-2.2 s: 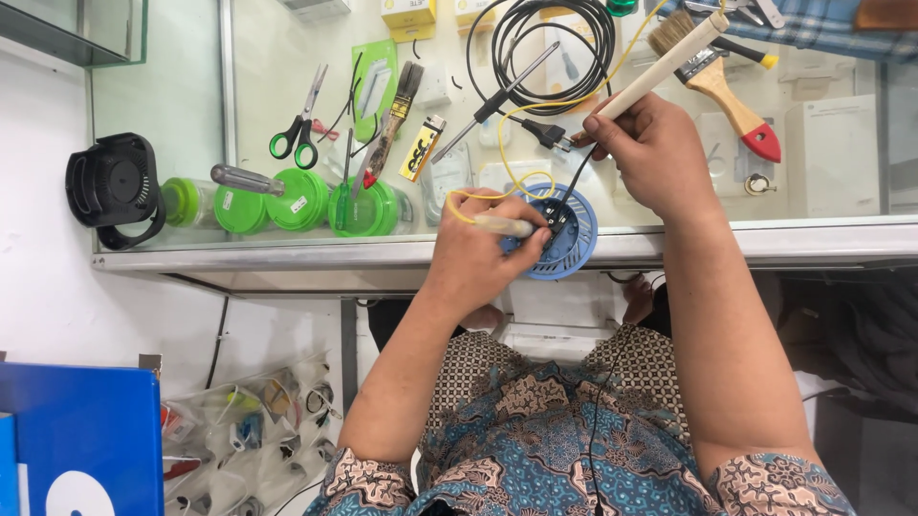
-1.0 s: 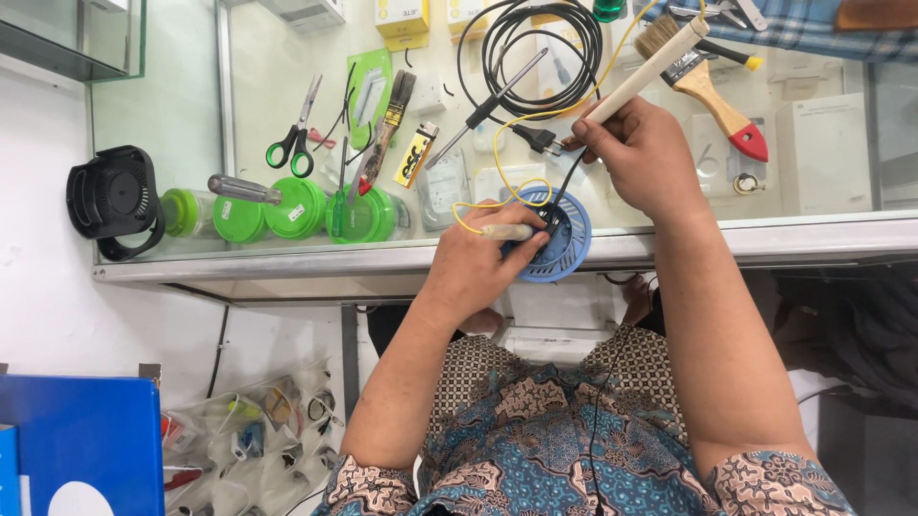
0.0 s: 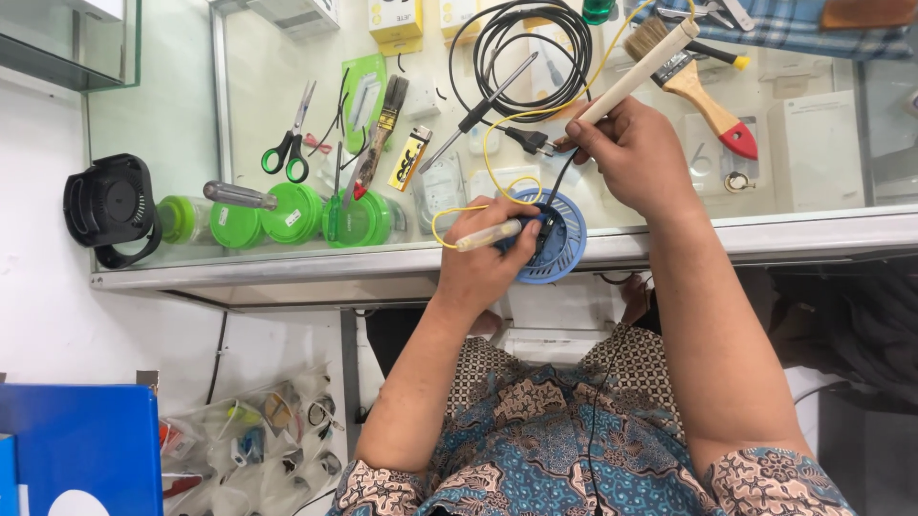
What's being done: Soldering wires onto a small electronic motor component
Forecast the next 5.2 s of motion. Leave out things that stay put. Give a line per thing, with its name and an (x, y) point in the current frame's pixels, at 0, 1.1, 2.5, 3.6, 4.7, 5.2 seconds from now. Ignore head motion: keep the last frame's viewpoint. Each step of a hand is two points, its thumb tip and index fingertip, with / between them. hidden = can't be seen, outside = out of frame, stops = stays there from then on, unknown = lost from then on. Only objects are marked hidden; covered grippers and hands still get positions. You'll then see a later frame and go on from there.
short cream test probe with indicator light: (491, 235) (494, 239) (505, 257) (485, 162) (478, 223) (397, 300)
long cream test probe with yellow wire: (631, 79) (637, 79) (585, 100) (599, 102) (606, 107) (605, 107)
left hand: (535, 223)/(536, 214) (537, 221)/(537, 212) (536, 227)/(534, 224) (517, 163)/(489, 156) (504, 195)/(488, 177) (435, 281)/(445, 279)
right hand: (571, 124)/(572, 120) (565, 136)/(575, 139) (540, 159)/(535, 162) stops

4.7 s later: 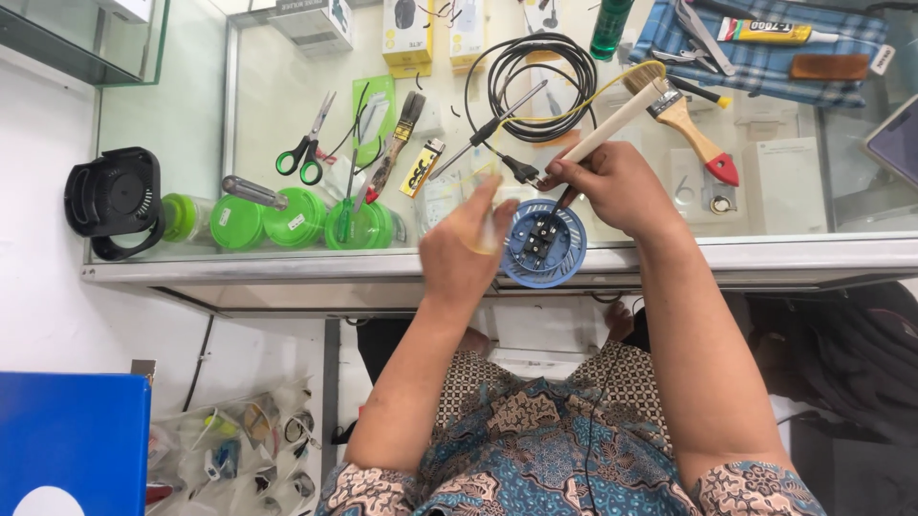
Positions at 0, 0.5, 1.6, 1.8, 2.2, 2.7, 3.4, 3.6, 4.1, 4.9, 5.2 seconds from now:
short cream test probe with indicator light: (488, 226) (406, 296) (505, 221) (503, 221) (502, 218) (496, 216) (499, 206) (499, 204) (481, 207) (492, 223) (492, 222)
left hand: (514, 201)/(499, 185) (444, 279)/(453, 279) (535, 237)/(536, 232) (528, 233)/(531, 231) (525, 228)/(527, 231) (519, 227)/(524, 230) (526, 216)/(529, 215) (524, 215)/(528, 214) (517, 219)/(521, 219) (509, 241)/(508, 240) (509, 236)/(511, 237)

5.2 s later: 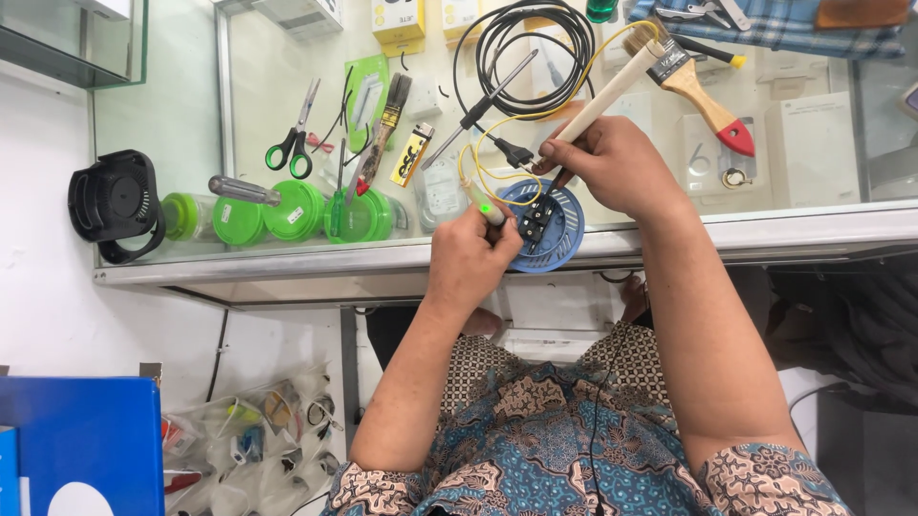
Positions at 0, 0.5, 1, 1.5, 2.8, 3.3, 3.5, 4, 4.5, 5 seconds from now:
short cream test probe with indicator light: (486, 208) (486, 207) (488, 195) (485, 193) (496, 166) (496, 166) (495, 167) (497, 163) (493, 164) (488, 165)
left hand: (506, 222)/(507, 224) (504, 222)/(504, 224) (511, 209)/(513, 210) (508, 206)/(510, 207) (523, 188)/(515, 191) (529, 189)/(511, 200) (526, 190)/(512, 200) stops

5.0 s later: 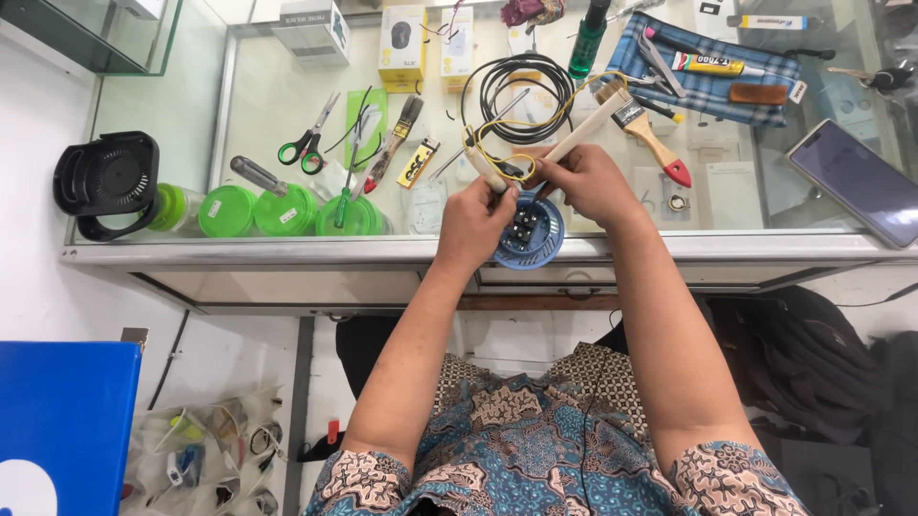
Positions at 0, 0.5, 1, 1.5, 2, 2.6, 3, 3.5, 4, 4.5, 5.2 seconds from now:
short cream test probe with indicator light: (486, 171) (495, 180) (497, 193) (494, 192) (459, 181) (458, 181) (458, 181) (455, 181) (492, 201) (497, 192) (499, 194)
long cream test probe with yellow wire: (581, 132) (582, 133) (586, 131) (585, 134) (595, 141) (578, 132) (556, 137) (558, 130) (572, 134) stops
left hand: (513, 191)/(506, 200) (519, 194)/(503, 207) (519, 202)/(513, 196) (518, 199)/(511, 202) (495, 192)/(502, 195) (490, 189)/(497, 190) (488, 189)/(495, 190) (487, 189)/(494, 190) (518, 204)/(518, 205) (523, 201)/(523, 200) (526, 202)/(521, 203)
right hand: (528, 162)/(529, 177) (533, 166)/(531, 167) (535, 163)/(533, 175) (537, 167)/(534, 171) (545, 171)/(542, 168) (533, 155)/(530, 166) (518, 174)/(518, 176) (512, 163)/(514, 176) (519, 162)/(515, 179) stops

